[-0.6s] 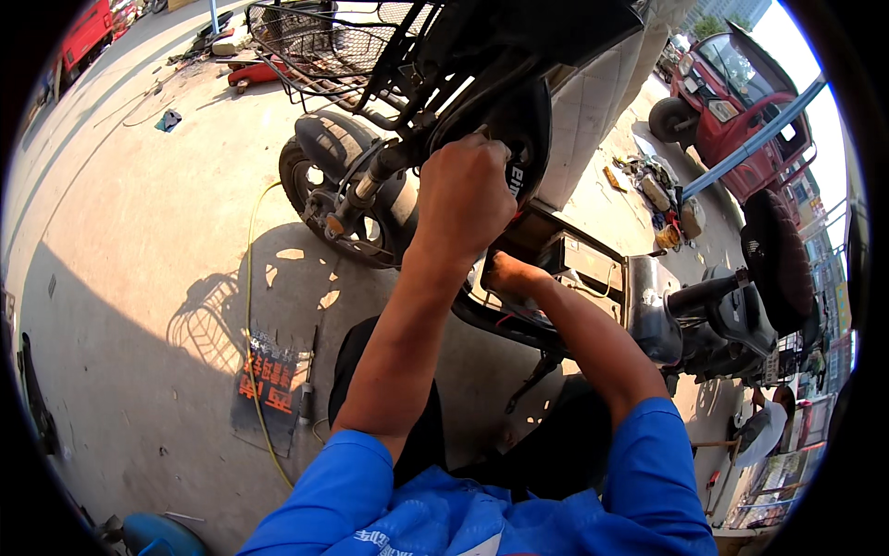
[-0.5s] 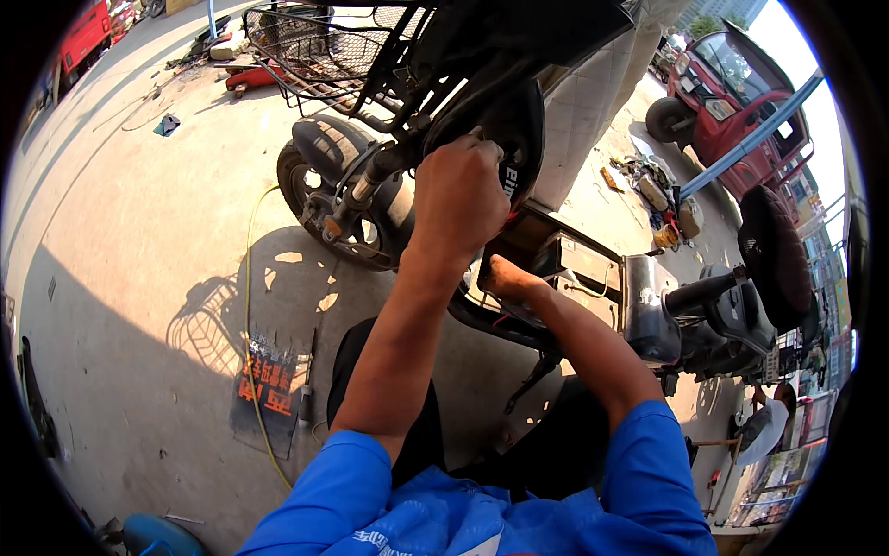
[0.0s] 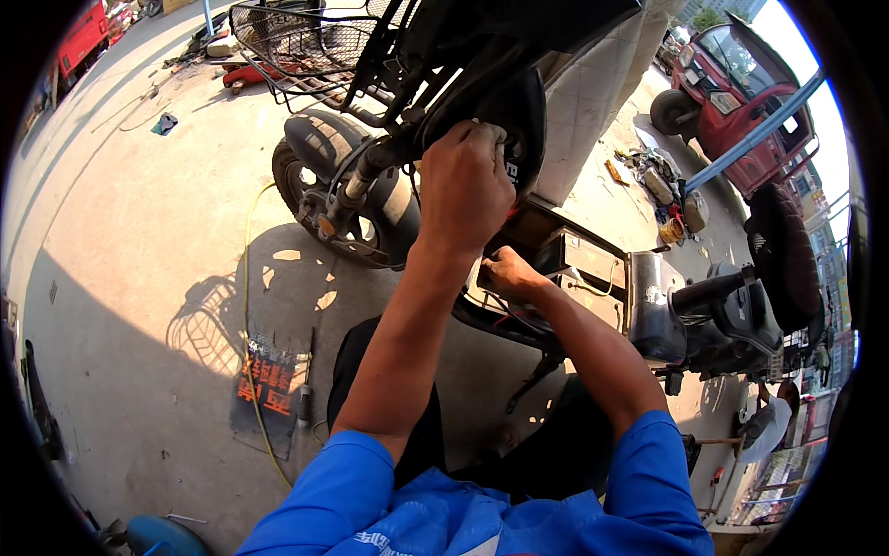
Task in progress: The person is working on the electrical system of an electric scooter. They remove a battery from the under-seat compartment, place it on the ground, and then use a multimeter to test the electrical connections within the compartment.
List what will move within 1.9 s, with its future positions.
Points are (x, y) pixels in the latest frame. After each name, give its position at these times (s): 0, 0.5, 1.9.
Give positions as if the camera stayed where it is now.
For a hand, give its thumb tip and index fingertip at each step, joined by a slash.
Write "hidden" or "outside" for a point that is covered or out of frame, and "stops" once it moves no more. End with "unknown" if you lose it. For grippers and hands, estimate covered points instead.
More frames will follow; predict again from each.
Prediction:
left hand: (498, 146)/(499, 134) (494, 146)/(495, 137) (476, 141)/(480, 131)
right hand: (480, 262)/(489, 274) (507, 298)/(507, 298) (467, 263)/(476, 285)

